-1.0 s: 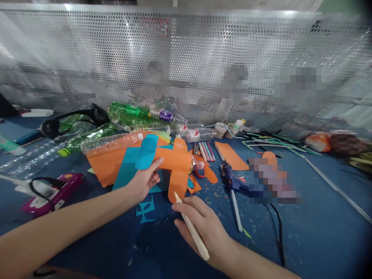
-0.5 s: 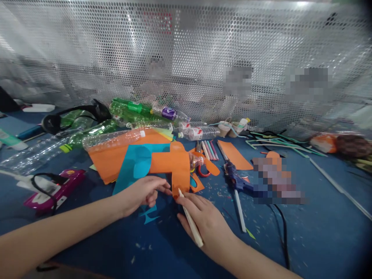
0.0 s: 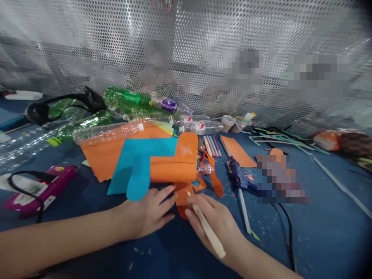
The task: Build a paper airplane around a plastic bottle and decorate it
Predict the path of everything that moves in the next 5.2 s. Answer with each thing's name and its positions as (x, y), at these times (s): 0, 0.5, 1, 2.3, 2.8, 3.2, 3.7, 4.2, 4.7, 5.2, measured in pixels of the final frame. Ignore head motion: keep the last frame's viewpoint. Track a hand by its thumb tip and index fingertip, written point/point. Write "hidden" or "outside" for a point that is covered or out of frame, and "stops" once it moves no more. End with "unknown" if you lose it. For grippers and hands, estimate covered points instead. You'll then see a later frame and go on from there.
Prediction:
cream-colored marker pen: (207, 227) (207, 200) (204, 200) (209, 207) (205, 199) (213, 204) (207, 202) (205, 196) (208, 194) (207, 193)
left hand: (171, 213)/(176, 197) (172, 233)/(182, 210) (172, 232)/(182, 211) (171, 230)/(182, 212) (171, 231)/(183, 211) (170, 231)/(182, 212) (172, 231)/(182, 213) (172, 231)/(182, 211) stops
right hand: (191, 209)/(187, 210) (190, 190)/(198, 196) (187, 191)/(195, 199) (192, 197)/(202, 206) (190, 189)/(197, 197) (199, 195)/(208, 203) (190, 193)/(200, 201) (191, 186)/(197, 195) (196, 183)/(202, 192) (194, 184)/(200, 194)

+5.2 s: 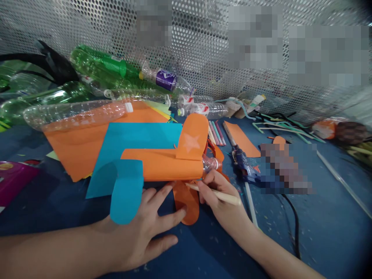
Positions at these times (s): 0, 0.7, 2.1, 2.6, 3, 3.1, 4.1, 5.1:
right hand: (198, 181)/(206, 194) (198, 181)/(206, 193) (198, 182)/(207, 194) (198, 182)/(207, 194) (198, 182)/(207, 194) (198, 182)/(207, 194) (195, 186)/(203, 193) (193, 187)/(202, 196)

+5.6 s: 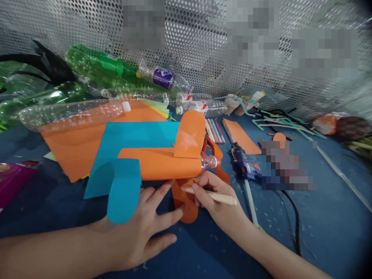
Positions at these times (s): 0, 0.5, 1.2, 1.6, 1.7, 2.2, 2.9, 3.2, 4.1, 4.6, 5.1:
cream-colored marker pen: (210, 195) (211, 195) (211, 195) (211, 196) (212, 195) (212, 195) (211, 195) (212, 194) (223, 192) (214, 192) (214, 193)
right hand: (193, 184)/(203, 194) (193, 183)/(203, 193) (194, 184)/(206, 194) (192, 184)/(205, 193) (193, 184)/(204, 193) (194, 184)/(207, 194) (194, 183)/(204, 193) (195, 182)/(205, 192) (205, 177)/(214, 189) (197, 179)/(205, 190) (196, 181)/(206, 192)

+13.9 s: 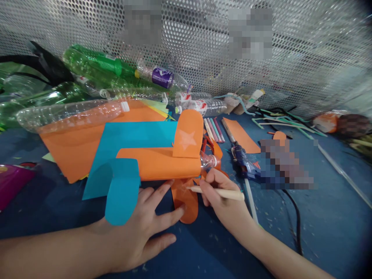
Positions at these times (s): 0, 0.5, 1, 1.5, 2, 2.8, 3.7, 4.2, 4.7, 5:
cream-colored marker pen: (216, 192) (215, 193) (215, 194) (214, 193) (216, 193) (216, 193) (219, 193) (220, 201) (214, 196) (214, 196)
right hand: (200, 181)/(210, 194) (197, 180)/(207, 191) (199, 183)/(208, 192) (198, 182)/(208, 193) (200, 181)/(210, 193) (199, 182)/(210, 194) (202, 179)/(215, 192) (199, 189)/(210, 196) (195, 185)/(206, 194) (195, 185)/(206, 195)

